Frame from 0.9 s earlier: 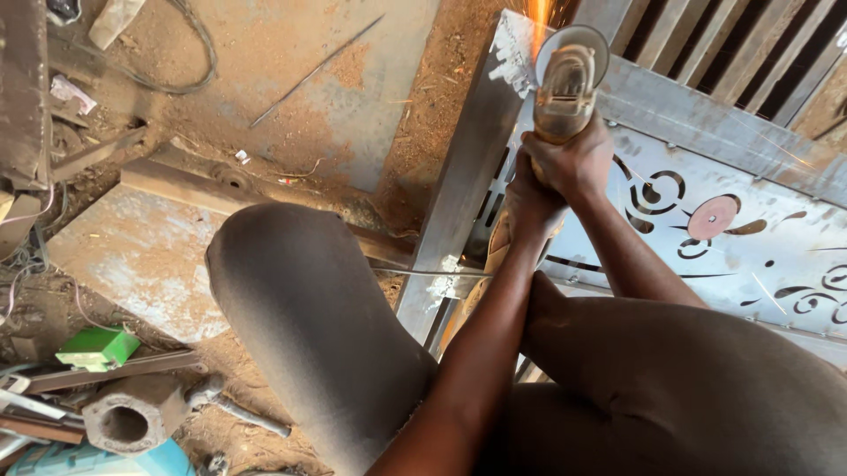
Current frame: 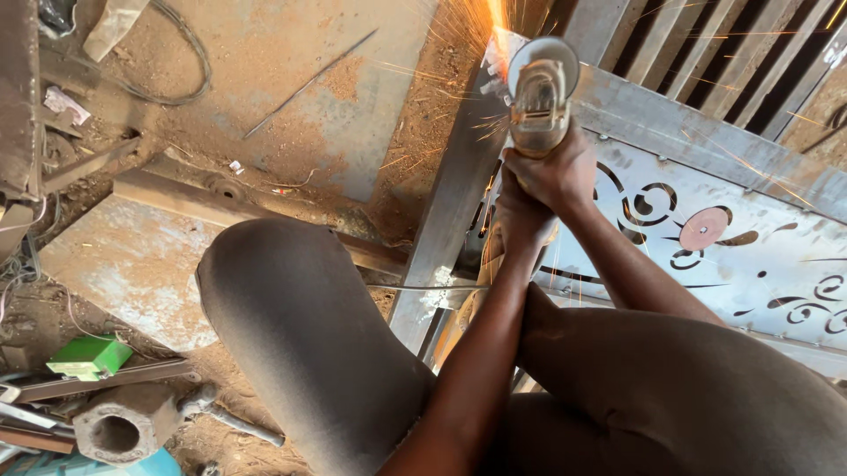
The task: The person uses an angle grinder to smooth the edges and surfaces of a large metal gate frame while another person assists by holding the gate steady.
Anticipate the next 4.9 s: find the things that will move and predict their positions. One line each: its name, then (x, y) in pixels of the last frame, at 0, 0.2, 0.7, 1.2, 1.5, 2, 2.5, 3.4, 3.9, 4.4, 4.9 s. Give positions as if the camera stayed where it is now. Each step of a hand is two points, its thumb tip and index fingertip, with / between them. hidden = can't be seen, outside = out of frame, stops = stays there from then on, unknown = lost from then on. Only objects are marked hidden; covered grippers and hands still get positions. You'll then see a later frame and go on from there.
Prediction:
angle grinder: (540, 108) (548, 105) (553, 108) (553, 103) (542, 96) (545, 87) (550, 77) (508, 156) (517, 156) (518, 150) (518, 139)
left hand: (575, 183)/(528, 154) (570, 186)/(526, 161) (570, 193)/(525, 162) (572, 182)/(525, 149) (576, 174)/(527, 140) (572, 166)/(524, 132) (571, 159)/(528, 125) (513, 236)/(473, 183) (520, 225)/(488, 181) (515, 217)/(481, 178) (522, 208)/(486, 161)
right hand: (514, 152)/(554, 119) (515, 154)/(552, 126) (514, 157)/(557, 127) (515, 148)/(558, 116) (515, 138)/(560, 107) (515, 132)/(562, 100) (513, 122)/(558, 99) (478, 175)/(491, 178) (490, 165)/(500, 168) (493, 159)/(502, 171) (490, 161)/(522, 170)

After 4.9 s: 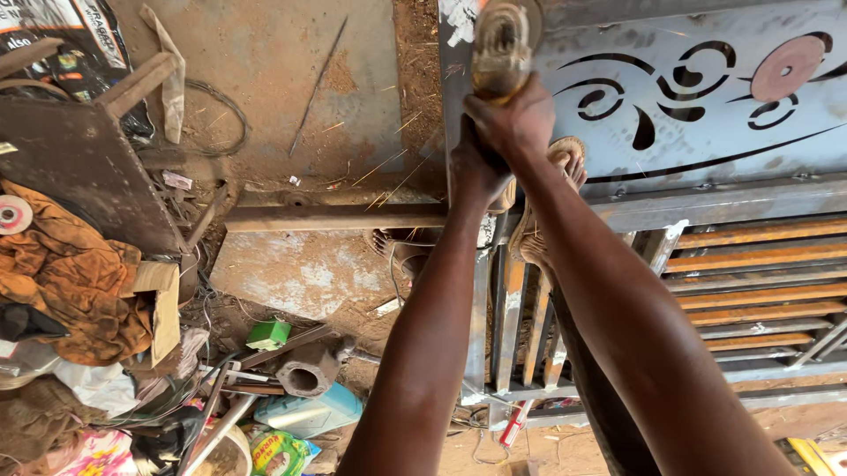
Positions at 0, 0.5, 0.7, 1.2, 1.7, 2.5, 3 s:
angle grinder: (502, 59) (504, 66) (487, 67) (501, 66) (495, 75) (497, 80) (466, 71)
left hand: (529, 149)/(474, 104) (534, 136)/(486, 97) (534, 135)/(484, 98) (530, 136)/(483, 101) (528, 137)/(483, 104) (530, 134)/(487, 100) (507, 135)/(463, 103)
right hand: (476, 106)/(524, 87) (475, 99)/(516, 63) (475, 104)/(514, 58) (475, 104)/(511, 66) (471, 106)/(505, 68) (471, 104)/(507, 58) (453, 100)/(493, 77)

